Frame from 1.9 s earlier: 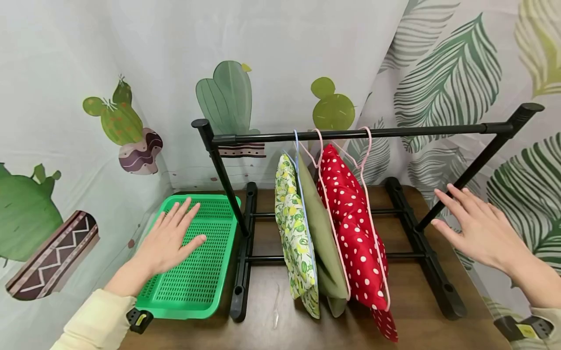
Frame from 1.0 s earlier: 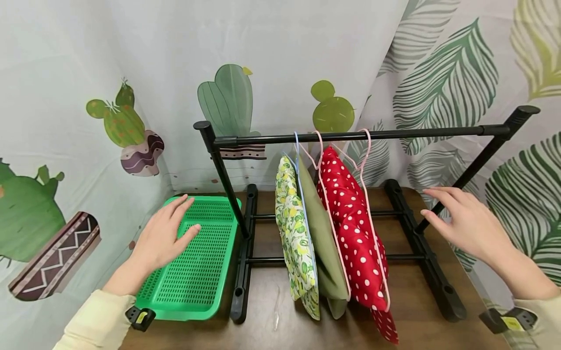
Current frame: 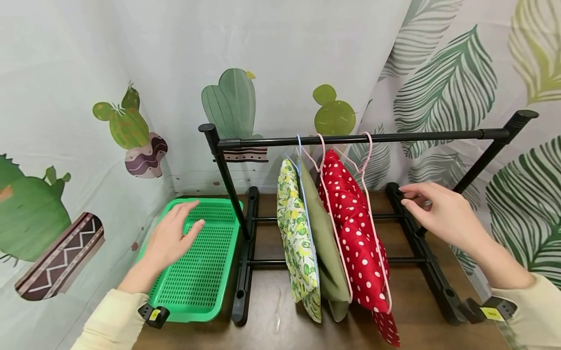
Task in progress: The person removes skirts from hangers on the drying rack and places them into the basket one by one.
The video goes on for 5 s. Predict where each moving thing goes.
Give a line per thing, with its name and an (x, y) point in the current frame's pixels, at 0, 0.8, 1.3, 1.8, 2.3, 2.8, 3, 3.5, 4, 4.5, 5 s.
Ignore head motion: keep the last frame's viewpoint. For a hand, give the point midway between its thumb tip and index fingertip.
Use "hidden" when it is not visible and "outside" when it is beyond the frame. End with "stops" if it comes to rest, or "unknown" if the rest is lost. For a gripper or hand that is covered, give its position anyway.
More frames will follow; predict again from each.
left hand: (201, 211) (218, 212) (227, 211) (236, 210) (244, 213) (249, 215) unknown
right hand: (406, 198) (377, 188) (356, 183) (335, 181) (315, 181) (305, 178) (302, 179) (301, 182) (300, 181) (299, 178) (297, 176)

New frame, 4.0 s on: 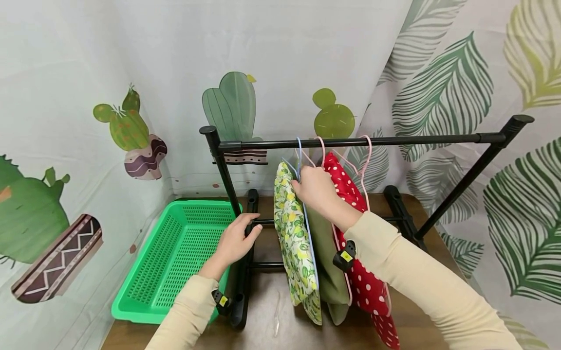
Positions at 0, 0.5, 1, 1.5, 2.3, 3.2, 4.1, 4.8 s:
lemon-print skirt: (295, 243) (296, 242) (297, 242) (299, 240) (296, 235) (299, 233) (294, 233) (289, 232)
light blue wire hanger: (303, 198) (304, 198) (303, 199) (304, 196) (296, 188) (299, 184) (302, 190) (302, 192)
right hand: (300, 183) (299, 180) (297, 178) (295, 174) (287, 166) (289, 164) (298, 167) (299, 168)

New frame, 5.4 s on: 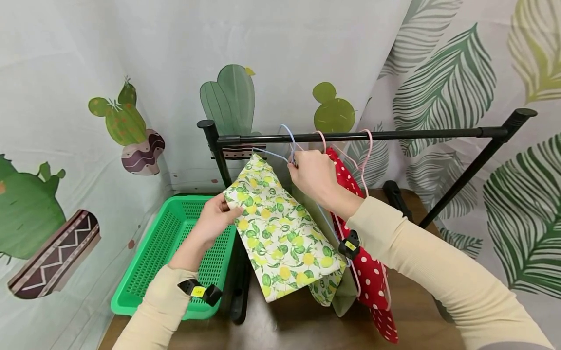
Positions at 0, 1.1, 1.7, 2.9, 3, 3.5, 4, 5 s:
lemon-print skirt: (279, 231) (265, 227) (257, 222) (238, 217) (237, 217) (231, 211) (225, 210) (169, 228)
left hand: (244, 201) (222, 204) (203, 206) (167, 202) (165, 200) (151, 192) (142, 182) (97, 180)

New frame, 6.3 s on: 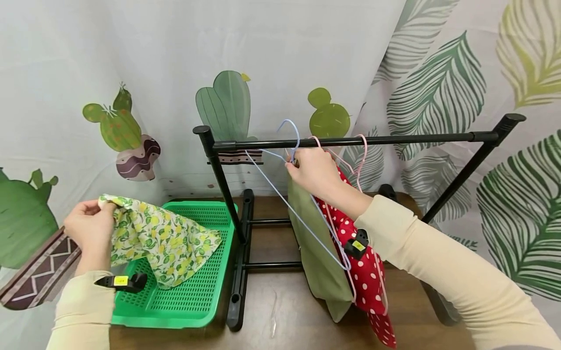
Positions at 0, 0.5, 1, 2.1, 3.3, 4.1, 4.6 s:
lemon-print skirt: (162, 239) (167, 248) (180, 259) (195, 257) (190, 260) stops
light blue wire hanger: (295, 190) (298, 190) (307, 189) (331, 193) (359, 191) (386, 185) (400, 183)
left hand: (105, 204) (130, 215) (168, 235) (198, 254) (206, 256) (210, 247) (216, 242)
right hand: (290, 164) (289, 162) (298, 164) (330, 168) (370, 174) (404, 175) (424, 172)

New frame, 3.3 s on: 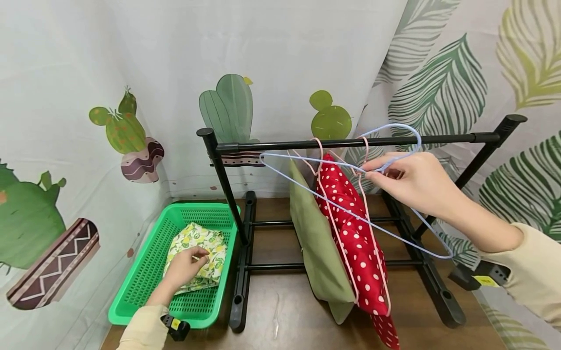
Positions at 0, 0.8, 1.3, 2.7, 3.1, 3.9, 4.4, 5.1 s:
light blue wire hanger: (360, 192) (387, 186) (401, 183) (437, 188) (442, 198) (446, 216) (438, 217) (422, 207)
left hand: (209, 257) (213, 248) (219, 242) (232, 236) (233, 235) (237, 234) (240, 235) (247, 235)
right hand: (371, 175) (405, 175) (424, 172) (475, 183) (479, 194) (479, 213) (467, 213) (445, 199)

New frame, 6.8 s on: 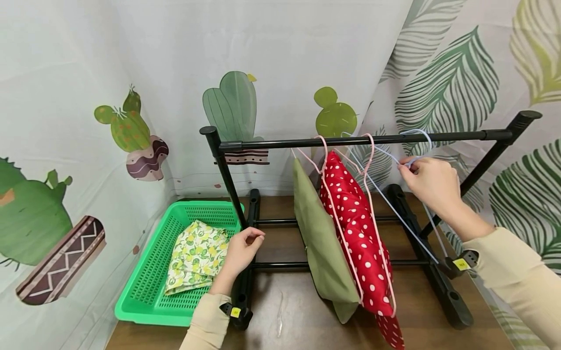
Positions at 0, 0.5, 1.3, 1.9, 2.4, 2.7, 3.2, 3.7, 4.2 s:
light blue wire hanger: (397, 182) (392, 184) (389, 187) (391, 188) (391, 194) stops
right hand: (405, 169) (401, 173) (395, 170) (397, 173) (409, 177) (403, 177) (387, 176) (363, 172) (343, 172)

